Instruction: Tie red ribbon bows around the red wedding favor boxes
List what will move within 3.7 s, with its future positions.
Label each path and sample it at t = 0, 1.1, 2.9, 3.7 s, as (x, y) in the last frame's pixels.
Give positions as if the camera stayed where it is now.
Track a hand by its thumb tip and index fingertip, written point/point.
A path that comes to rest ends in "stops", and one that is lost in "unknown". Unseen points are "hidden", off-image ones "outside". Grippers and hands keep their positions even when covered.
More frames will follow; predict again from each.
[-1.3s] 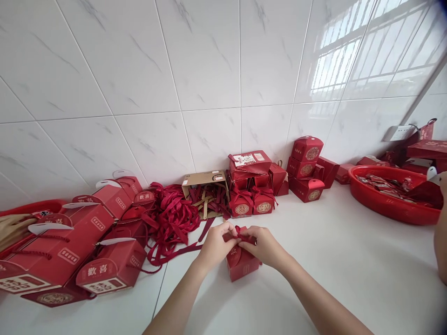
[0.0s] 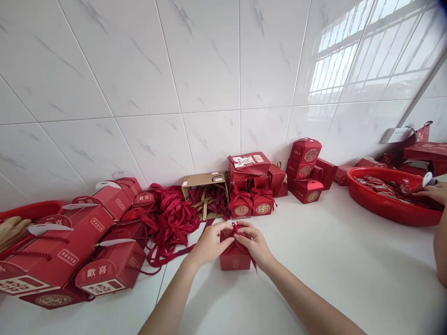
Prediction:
red satin ribbon: (235, 230) (242, 247) (230, 243) (229, 245)
left hand: (233, 237)/(236, 233) (229, 236)/(236, 239) (224, 230)/(227, 237) (225, 247)/(224, 248)
right hand: (234, 232)/(235, 237) (242, 258)/(238, 243) (241, 247)/(227, 253) (239, 250)/(224, 256)

